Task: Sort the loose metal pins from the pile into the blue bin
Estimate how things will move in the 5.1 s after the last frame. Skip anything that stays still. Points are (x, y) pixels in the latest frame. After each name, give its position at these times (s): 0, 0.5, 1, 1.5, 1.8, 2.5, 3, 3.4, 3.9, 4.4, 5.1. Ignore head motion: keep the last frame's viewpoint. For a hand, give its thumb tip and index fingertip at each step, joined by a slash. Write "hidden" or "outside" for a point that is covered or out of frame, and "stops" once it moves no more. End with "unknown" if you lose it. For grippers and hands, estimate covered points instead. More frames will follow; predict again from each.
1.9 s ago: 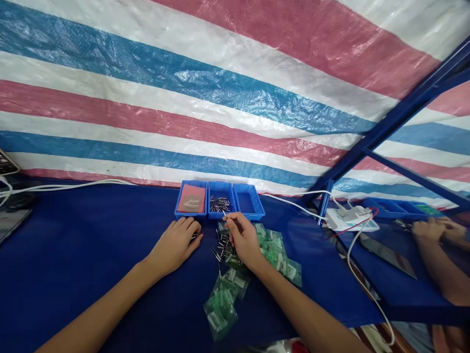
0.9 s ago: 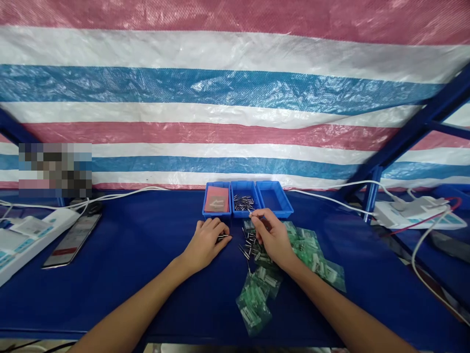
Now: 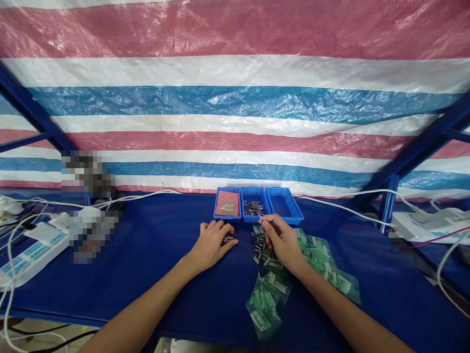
small metal pin: (260, 218) (259, 220) (260, 222) (260, 216) (261, 216) (252, 224) (263, 214) (253, 225) (255, 221) (263, 216) (265, 214)

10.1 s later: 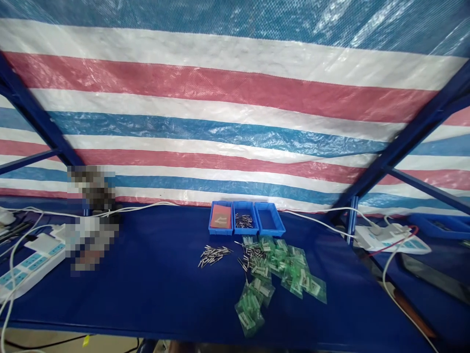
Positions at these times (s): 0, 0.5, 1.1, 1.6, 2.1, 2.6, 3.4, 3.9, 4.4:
small metal pin: hidden hidden hidden (251, 223) (258, 214) (251, 225) (253, 229) (255, 224) (250, 228)

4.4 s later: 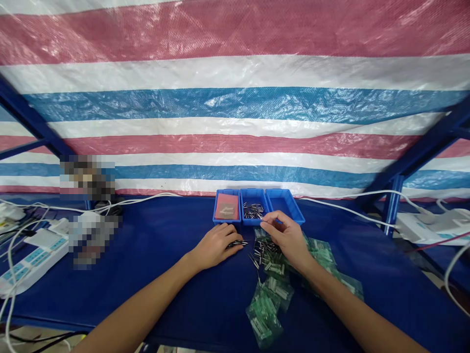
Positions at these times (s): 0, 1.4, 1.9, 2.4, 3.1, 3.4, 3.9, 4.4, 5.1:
small metal pin: hidden hidden hidden hidden (247, 241) (247, 239) (252, 234) (255, 235) (255, 226)
right hand: (262, 222)/(264, 223) (263, 222)/(262, 222) (266, 218)/(262, 220) (261, 221)/(266, 228) (251, 241)/(251, 242) (252, 241)/(250, 243) (256, 236)/(255, 239) (258, 235)/(260, 238) (259, 229)/(252, 227)

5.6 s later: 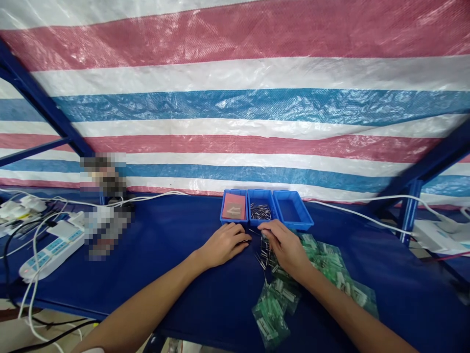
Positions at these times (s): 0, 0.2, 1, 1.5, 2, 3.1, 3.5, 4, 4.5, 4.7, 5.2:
small metal pin: (261, 229) (263, 229) (264, 221) (265, 214) (266, 220) (268, 218) (270, 219) (267, 223) (266, 221) (268, 219) (271, 216)
right hand: (266, 231)/(258, 230) (268, 228)/(261, 228) (269, 221)/(263, 223) (270, 221)/(263, 217) (271, 221)/(265, 223) (272, 221)/(266, 222) (272, 221)/(268, 221) (267, 223)/(270, 224) (269, 223)/(264, 224) (270, 221)/(266, 223) (274, 221)/(268, 221)

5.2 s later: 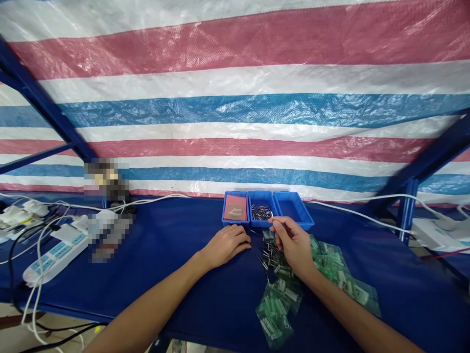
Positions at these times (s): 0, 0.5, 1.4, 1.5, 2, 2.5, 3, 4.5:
left hand: (252, 248)/(250, 244) (252, 247)/(249, 245) (251, 246)/(249, 245) (251, 246)/(249, 244) (251, 245)/(257, 233) (251, 246)/(258, 234) (252, 245)/(256, 236) (252, 245)/(246, 243)

